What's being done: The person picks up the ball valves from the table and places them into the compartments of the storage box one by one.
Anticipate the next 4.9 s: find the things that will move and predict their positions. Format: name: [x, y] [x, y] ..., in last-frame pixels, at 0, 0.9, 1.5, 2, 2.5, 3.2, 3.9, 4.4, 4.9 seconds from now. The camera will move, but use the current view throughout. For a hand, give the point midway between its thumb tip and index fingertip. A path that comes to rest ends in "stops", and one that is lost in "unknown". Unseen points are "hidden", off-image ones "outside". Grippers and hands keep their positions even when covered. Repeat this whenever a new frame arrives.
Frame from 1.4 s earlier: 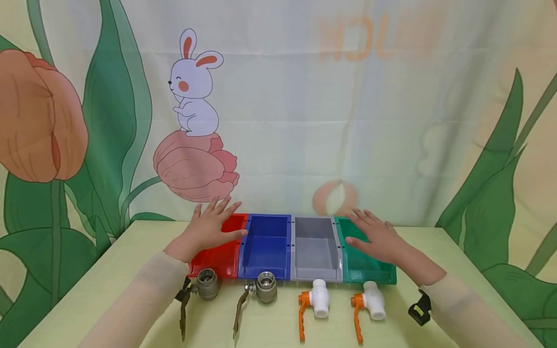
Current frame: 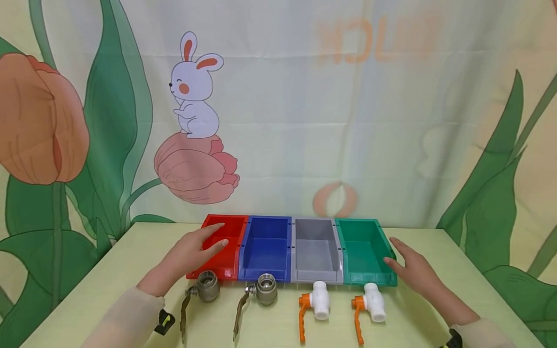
metal ball valve with lever handle: [206, 286] [206, 286] [206, 286] [206, 286] [206, 286] [206, 286] [206, 287] [206, 285] [204, 269]
left hand: [225, 229] [209, 248] [203, 271] [203, 278] [202, 281] [197, 282] [199, 283] [202, 281] [196, 270]

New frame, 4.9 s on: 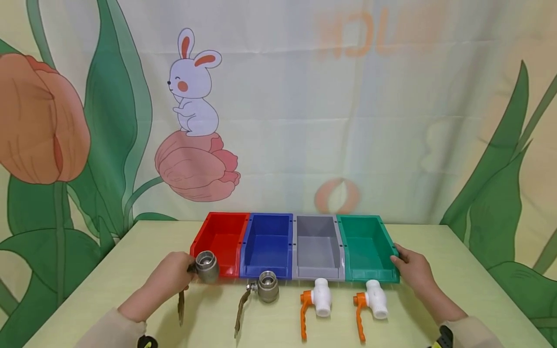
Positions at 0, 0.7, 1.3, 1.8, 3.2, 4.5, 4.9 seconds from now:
metal ball valve with lever handle: [205, 267] [210, 245] [218, 231] [220, 226] [228, 221] [234, 227] [234, 229]
left hand: [198, 267] [203, 247] [210, 234] [212, 228] [221, 220] [228, 225] [229, 227]

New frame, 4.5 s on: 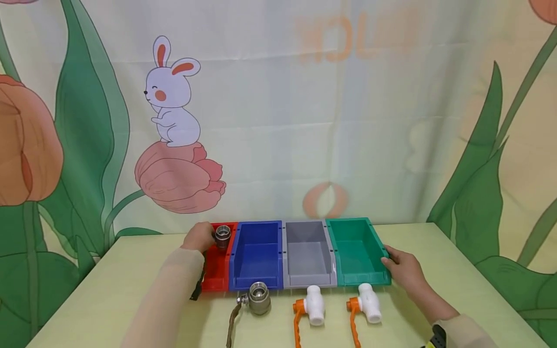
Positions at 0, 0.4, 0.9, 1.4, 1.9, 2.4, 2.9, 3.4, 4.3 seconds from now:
left hand: [216, 234] [218, 237] [219, 239] [217, 239] [216, 238] [218, 232] [217, 229] [216, 226] [241, 231]

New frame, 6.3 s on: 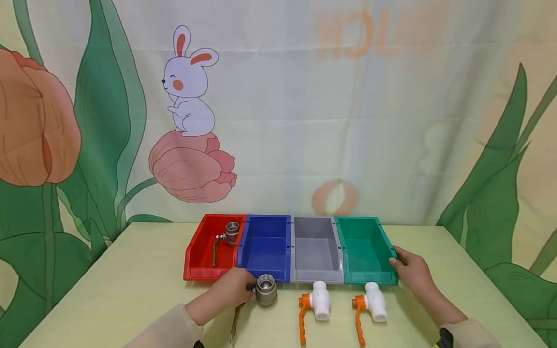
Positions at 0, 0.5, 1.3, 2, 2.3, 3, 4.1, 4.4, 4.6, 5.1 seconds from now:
metal ball valve with lever handle: [265, 290] [264, 290] [265, 285] [261, 266] [262, 252] [264, 227] [268, 212] [270, 215] [270, 216] [274, 220]
left hand: [248, 283] [249, 282] [249, 277] [247, 261] [248, 250] [252, 224] [258, 211] [259, 213] [261, 214] [263, 216]

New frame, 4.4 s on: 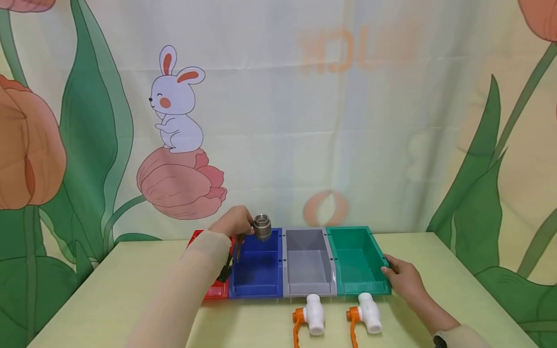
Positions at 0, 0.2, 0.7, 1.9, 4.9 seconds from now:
metal ball valve with lever handle: [261, 227] [263, 228] [266, 232] [269, 239] hidden
left hand: [250, 226] [252, 226] [255, 229] [256, 235] unknown

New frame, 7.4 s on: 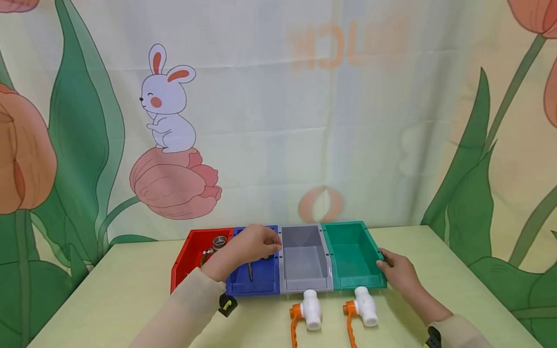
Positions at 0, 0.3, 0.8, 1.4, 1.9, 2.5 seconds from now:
left hand: [275, 241] [279, 257] [288, 281] [288, 296] [286, 304] [287, 302]

